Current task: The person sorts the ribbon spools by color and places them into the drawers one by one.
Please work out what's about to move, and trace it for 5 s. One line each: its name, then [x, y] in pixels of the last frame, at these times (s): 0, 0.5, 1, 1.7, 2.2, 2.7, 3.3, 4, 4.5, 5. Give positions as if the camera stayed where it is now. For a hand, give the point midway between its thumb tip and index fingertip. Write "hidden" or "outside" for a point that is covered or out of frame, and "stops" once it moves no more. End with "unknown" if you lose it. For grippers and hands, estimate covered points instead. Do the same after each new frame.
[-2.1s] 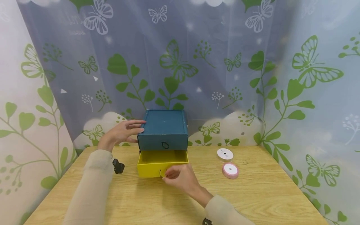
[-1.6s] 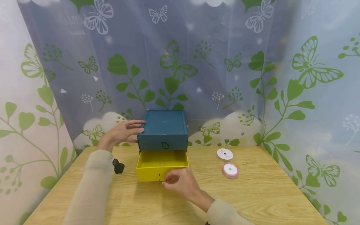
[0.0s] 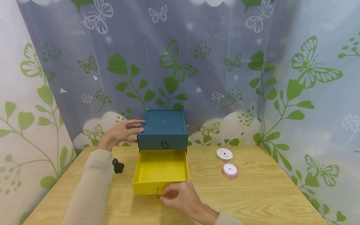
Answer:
right hand: [163, 193] [162, 197] [163, 192] [193, 164] [214, 160] [222, 166] [222, 167] [222, 168] [221, 171] [222, 173]

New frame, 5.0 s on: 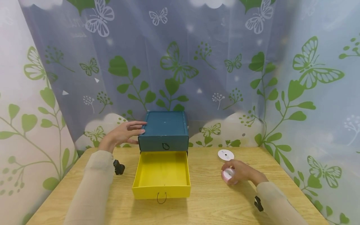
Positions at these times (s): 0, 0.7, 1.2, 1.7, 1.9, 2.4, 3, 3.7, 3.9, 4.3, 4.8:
pink ribbon spool: [228, 176] [223, 173] [218, 170] [213, 165] [209, 164] [200, 163] [190, 161] [176, 160] [173, 161] [167, 163] [159, 167]
right hand: [223, 174] [218, 171] [213, 170] [208, 165] [205, 164] [195, 164] [186, 162] [173, 162] [170, 163] [164, 166] [157, 169]

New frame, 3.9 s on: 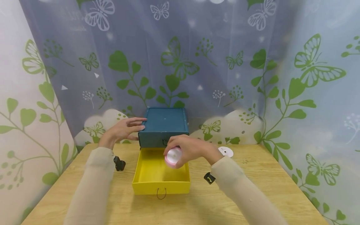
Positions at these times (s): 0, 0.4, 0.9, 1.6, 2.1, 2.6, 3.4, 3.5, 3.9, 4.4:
pink ribbon spool: [174, 157] [168, 160] [159, 163] [157, 167] [159, 168] stops
right hand: [170, 159] [165, 162] [157, 166] [153, 168] [154, 169] [154, 170] [156, 169] [155, 168] [153, 166] [154, 163]

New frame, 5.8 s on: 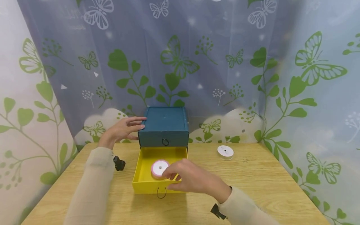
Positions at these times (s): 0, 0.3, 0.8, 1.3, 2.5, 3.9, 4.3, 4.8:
upper yellow drawer: [161, 173] [161, 173] [161, 173] [162, 172] [163, 167] [163, 159] [162, 156] [163, 155]
right hand: [166, 181] [167, 182] [165, 189] [163, 192] [163, 179] [162, 162] [163, 159] [163, 157]

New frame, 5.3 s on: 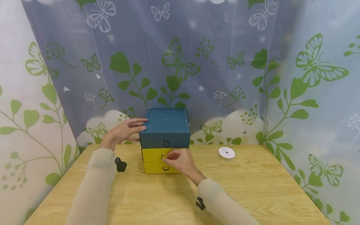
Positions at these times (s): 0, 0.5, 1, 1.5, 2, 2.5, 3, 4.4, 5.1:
lower yellow drawer: [164, 168] [164, 168] [164, 168] [164, 168] [164, 168] [164, 172] [164, 176] [163, 181] [163, 181]
right hand: [165, 157] [166, 158] [168, 167] [166, 168] [167, 170] [166, 178] [165, 187] [164, 199] [165, 199]

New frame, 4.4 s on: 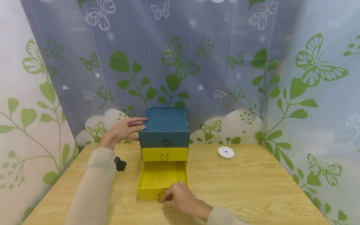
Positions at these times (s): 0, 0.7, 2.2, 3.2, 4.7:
cream-white ribbon spool: [226, 153] [226, 153] [226, 153] [224, 157] [209, 163]
right hand: [163, 198] [164, 198] [221, 150] [218, 156] [205, 162]

